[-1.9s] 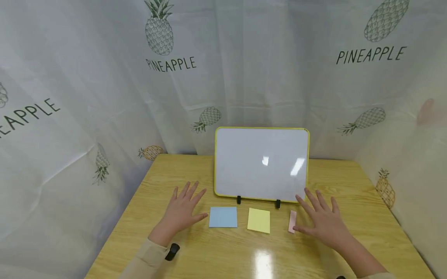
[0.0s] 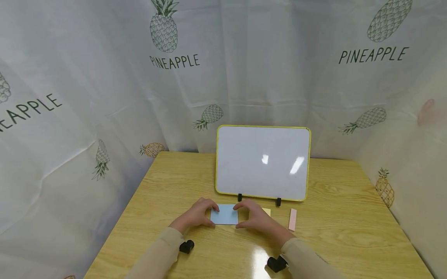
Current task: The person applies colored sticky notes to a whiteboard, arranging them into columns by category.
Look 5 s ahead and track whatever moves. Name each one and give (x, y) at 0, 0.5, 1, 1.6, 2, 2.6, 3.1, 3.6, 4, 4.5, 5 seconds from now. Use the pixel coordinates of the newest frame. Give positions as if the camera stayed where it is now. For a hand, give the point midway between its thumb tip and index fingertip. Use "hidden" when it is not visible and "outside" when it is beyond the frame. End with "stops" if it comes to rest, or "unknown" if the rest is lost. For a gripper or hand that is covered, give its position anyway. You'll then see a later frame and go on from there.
light blue sticky note: (224, 215) (224, 215) (224, 213) (223, 212) (223, 210) (225, 205) (226, 203) (227, 200) (227, 199) (228, 197) (228, 195)
left hand: (217, 223) (217, 223) (217, 220) (217, 216) (218, 214) stops
right hand: (236, 222) (230, 223) (230, 223) (231, 217) (232, 216) (234, 210) (234, 207) (234, 201) (235, 199) (236, 196) (236, 194)

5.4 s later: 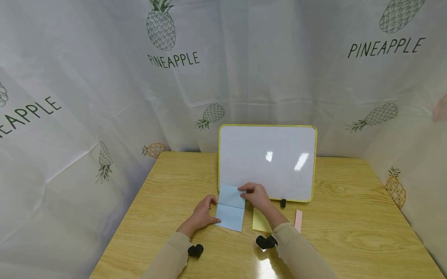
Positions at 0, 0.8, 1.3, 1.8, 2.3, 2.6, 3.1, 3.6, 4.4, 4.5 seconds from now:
light blue sticky note: (232, 196) (237, 189) (238, 181) (236, 168) (236, 151) (235, 145) (235, 139) stops
left hand: (220, 214) (222, 212) (227, 179) (226, 165) (225, 153) (224, 147) (224, 139) (223, 137) stops
right hand: (240, 195) (247, 189) (249, 181) (251, 169) (251, 155) (247, 150) (247, 144) stops

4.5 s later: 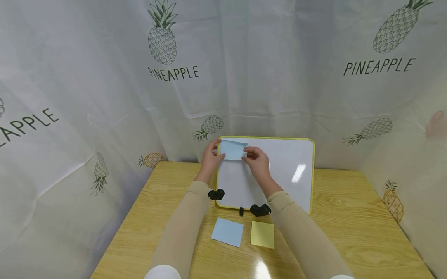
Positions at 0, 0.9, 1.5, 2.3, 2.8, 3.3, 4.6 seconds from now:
left hand: (223, 147) (225, 149) (227, 150) (240, 152) (248, 152) (251, 168) (234, 227)
right hand: (244, 154) (247, 163) (253, 181) (261, 213) (265, 225) (266, 226) (243, 234)

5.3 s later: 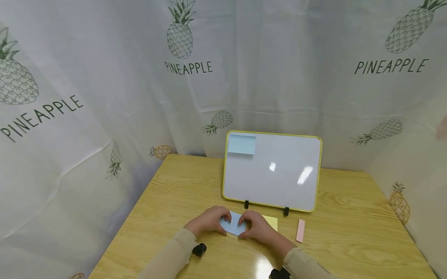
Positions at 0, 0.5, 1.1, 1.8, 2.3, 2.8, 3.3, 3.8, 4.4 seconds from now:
light blue sticky note: (233, 223) (233, 223) (234, 221) (233, 217) (235, 212) (237, 210) (238, 207) stops
left hand: (229, 233) (229, 231) (229, 225) (226, 221) stops
right hand: (239, 235) (239, 237) (240, 231) (242, 221) (246, 216) (247, 212) (246, 208) stops

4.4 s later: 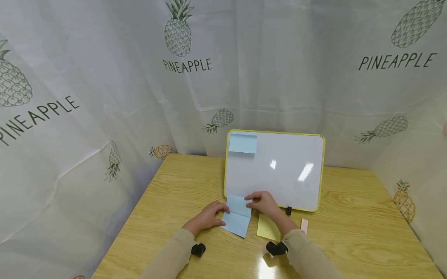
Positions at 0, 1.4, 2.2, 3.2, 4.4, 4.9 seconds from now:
light blue sticky note: (239, 205) (240, 202) (244, 196) (246, 190) (243, 166) (242, 166)
left hand: (228, 223) (229, 223) (229, 223) (235, 184) (233, 171) (232, 165)
right hand: (247, 206) (247, 200) (253, 195) (259, 191) (256, 174) (253, 173)

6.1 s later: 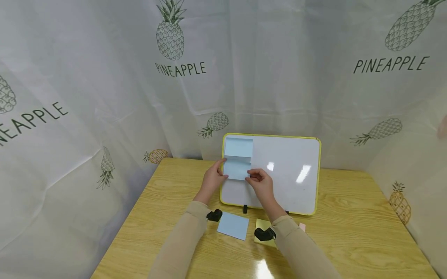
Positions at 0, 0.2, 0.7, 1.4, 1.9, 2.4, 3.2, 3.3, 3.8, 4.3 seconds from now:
left hand: (228, 168) (228, 168) (230, 166) (234, 167) (238, 167) (244, 168) (253, 169) (255, 171) (253, 195) (245, 212)
right hand: (248, 178) (248, 178) (252, 181) (259, 196) (265, 216) (267, 232) (268, 239) (269, 239) (264, 233) (255, 227)

